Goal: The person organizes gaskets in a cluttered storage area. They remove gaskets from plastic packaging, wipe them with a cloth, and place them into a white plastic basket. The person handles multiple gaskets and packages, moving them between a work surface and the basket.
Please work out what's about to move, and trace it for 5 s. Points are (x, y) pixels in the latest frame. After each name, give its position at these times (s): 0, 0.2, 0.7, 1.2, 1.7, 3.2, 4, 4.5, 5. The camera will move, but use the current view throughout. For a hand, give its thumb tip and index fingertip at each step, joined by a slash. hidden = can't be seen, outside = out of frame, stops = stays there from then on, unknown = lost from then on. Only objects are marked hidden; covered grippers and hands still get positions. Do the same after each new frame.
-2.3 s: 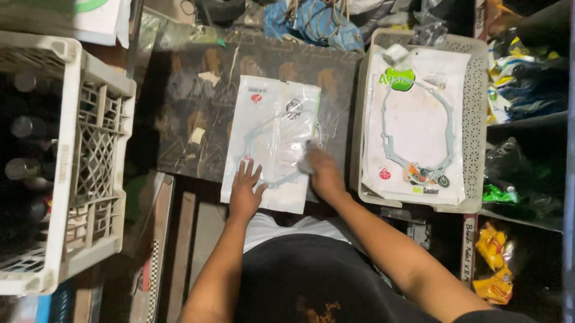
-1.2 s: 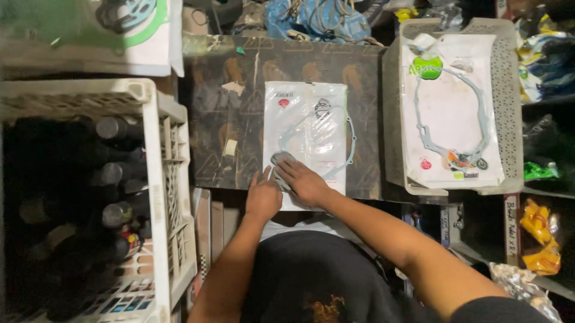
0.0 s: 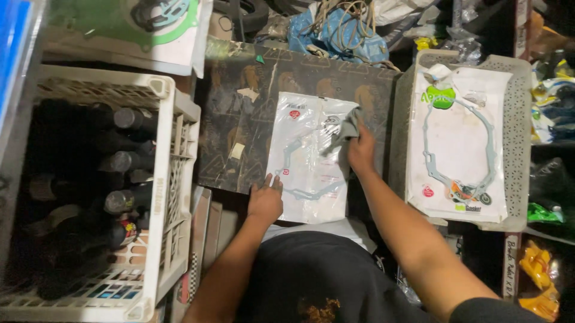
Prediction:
grey cloth: (347, 127) (353, 140) (326, 143) (334, 151) (351, 151) (281, 162) (351, 133) (357, 132) (292, 144)
green and grey ring gasket: (314, 161) (314, 161) (314, 161) (315, 159) (317, 154) (328, 159) (324, 165) (314, 151) (322, 147)
left hand: (277, 200)/(280, 185) (277, 197)/(280, 183) (279, 199)/(279, 182) (293, 199)/(290, 189) (303, 192)/(299, 185) (286, 203)/(284, 188) (285, 196)/(289, 179) (273, 202)/(278, 180) (267, 190)/(270, 182)
right hand: (355, 138)/(352, 118) (364, 147)/(370, 133) (341, 146)/(350, 140) (354, 154)/(357, 148) (371, 151)/(373, 146) (282, 184)/(277, 172) (352, 140)/(352, 132) (365, 126)/(370, 121) (278, 171)/(276, 157)

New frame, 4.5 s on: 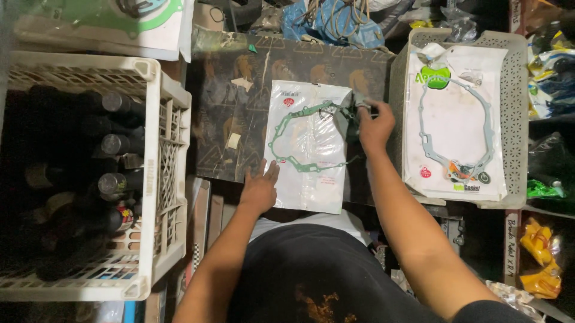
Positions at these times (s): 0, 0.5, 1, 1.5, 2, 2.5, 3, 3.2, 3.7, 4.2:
grey cloth: (354, 113) (291, 130) (288, 135) (311, 136) (349, 133) (311, 159) (322, 126) (359, 112) (327, 178) (338, 176)
green and grey ring gasket: (313, 137) (321, 132) (317, 136) (311, 136) (308, 137) (288, 146) (283, 151) (282, 151) (290, 143) (356, 144)
left hand: (274, 189)/(277, 168) (267, 178)/(269, 170) (272, 181)/(266, 156) (268, 178)/(268, 158) (296, 177)/(296, 158) (295, 182)/(292, 174) (287, 186)/(285, 185) (284, 185)/(284, 175) (296, 170)/(293, 167) (346, 154)/(344, 149)
right hand: (363, 109)/(367, 103) (277, 158)/(275, 145) (279, 173)/(285, 166) (310, 171)/(316, 170) (334, 157)/(342, 163) (330, 182)/(319, 170) (336, 159)/(326, 144) (344, 140)/(345, 126) (320, 171)/(322, 164) (352, 144)/(349, 145)

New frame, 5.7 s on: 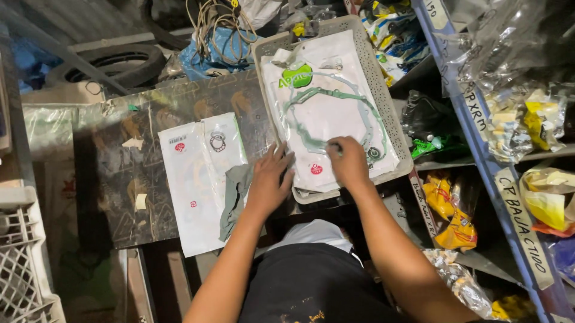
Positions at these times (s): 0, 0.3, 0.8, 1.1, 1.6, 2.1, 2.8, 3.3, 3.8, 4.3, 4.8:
grey cloth: (235, 197) (239, 181) (244, 198) (232, 173) (239, 196) (234, 181) (236, 172) (218, 126) (232, 142) (249, 191) (236, 136)
left hand: (293, 173)/(294, 154) (257, 180)/(265, 173) (215, 217)/(205, 191) (217, 214)/(209, 182) (219, 215)/(203, 167) (221, 214)/(206, 168) (230, 213)/(212, 167) (225, 214)/(208, 167) stops
right hand: (328, 151)/(328, 145) (323, 146)/(322, 140) (241, 220)/(232, 198) (233, 192)/(228, 181) (238, 214)/(227, 197) (238, 206)/(223, 187) (239, 202)/(230, 181) (224, 148)/(211, 128) (233, 176)/(223, 145) (248, 225)/(239, 199) (227, 158)/(230, 142)

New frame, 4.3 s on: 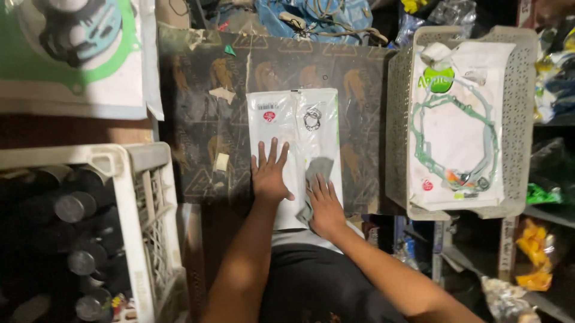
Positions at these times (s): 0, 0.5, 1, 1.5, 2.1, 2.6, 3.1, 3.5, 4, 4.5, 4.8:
grey cloth: (318, 181) (320, 119) (323, 166) (292, 227) (293, 215) (276, 141) (258, 129) (258, 142) (310, 149) (294, 157) (312, 145)
white plastic gasket package: (295, 159) (295, 159) (295, 159) (295, 159) (295, 159) (295, 159) (295, 159) (295, 159) (325, 150) (320, 151) (319, 153)
left hand: (295, 200)/(287, 145) (294, 200)/(286, 146) (289, 203)/(281, 151) (290, 197)/(259, 163) (287, 195)/(259, 159) (276, 205)/(259, 161) (277, 206)/(258, 162) (273, 204)/(256, 165) (252, 195)/(246, 190) (264, 195)/(259, 196) (260, 197)/(257, 197)
right hand: (312, 216)/(308, 188) (306, 140)/(311, 123) (310, 184)/(312, 164) (300, 252)/(294, 237) (297, 235)/(292, 223) (278, 140)/(282, 116) (255, 123)/(254, 108) (264, 156)/(255, 142) (311, 148)/(315, 125) (291, 170)/(293, 157) (315, 156)/(318, 131)

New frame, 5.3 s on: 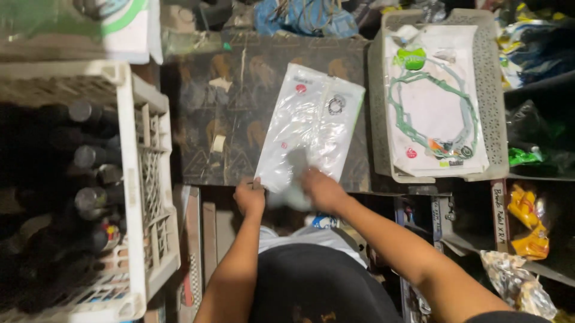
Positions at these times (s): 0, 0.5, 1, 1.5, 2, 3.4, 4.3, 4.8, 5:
grey cloth: (293, 179) (338, 179) (318, 189) (329, 187) (331, 188) (327, 234) (333, 200) (336, 193) (339, 176)
white plastic gasket package: (310, 133) (311, 137) (314, 135) (314, 135) (313, 137) (330, 151) (346, 143) (305, 133) (300, 145)
left hand: (257, 179)/(256, 183) (262, 182)/(251, 180) (291, 193)/(290, 193) (300, 196)/(298, 193) (303, 199)/(301, 193) (319, 159)/(330, 147) (330, 161)/(341, 148) (261, 151)/(259, 151) (262, 166)/(244, 162)
right hand: (301, 190)/(296, 182) (339, 180)/(334, 164) (324, 192)/(315, 185) (334, 192)/(322, 180) (333, 195)/(321, 182) (315, 219)/(316, 218) (343, 186)/(336, 176) (349, 182)/(346, 169) (346, 171)/(344, 163)

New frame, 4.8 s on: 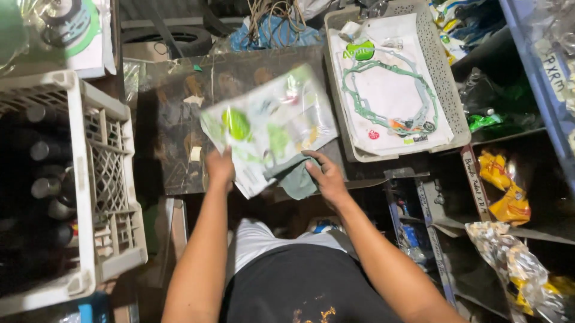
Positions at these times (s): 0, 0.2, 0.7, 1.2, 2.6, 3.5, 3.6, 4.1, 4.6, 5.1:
grey cloth: (296, 177) (303, 164) (276, 142) (261, 122) (277, 108) (216, 166) (236, 150) (238, 165) (258, 152) (291, 115)
white plastic gasket package: (270, 128) (270, 142) stops
left hand: (228, 149)/(229, 150) (235, 166)/(220, 165) (248, 181)/(234, 162) (245, 179)/(235, 164) (241, 181)/(230, 166) (245, 185)/(242, 178) (249, 184)/(241, 170) (244, 192)/(239, 177) (236, 188)/(216, 165) (232, 189)/(214, 166)
right hand: (306, 164)/(304, 153) (309, 158)/(307, 150) (279, 163)/(277, 147) (265, 129)/(264, 119) (273, 125)/(276, 121) (235, 172)/(228, 169) (252, 155)/(253, 156) (246, 194)/(245, 183) (258, 165)/(252, 153) (290, 128)/(290, 124)

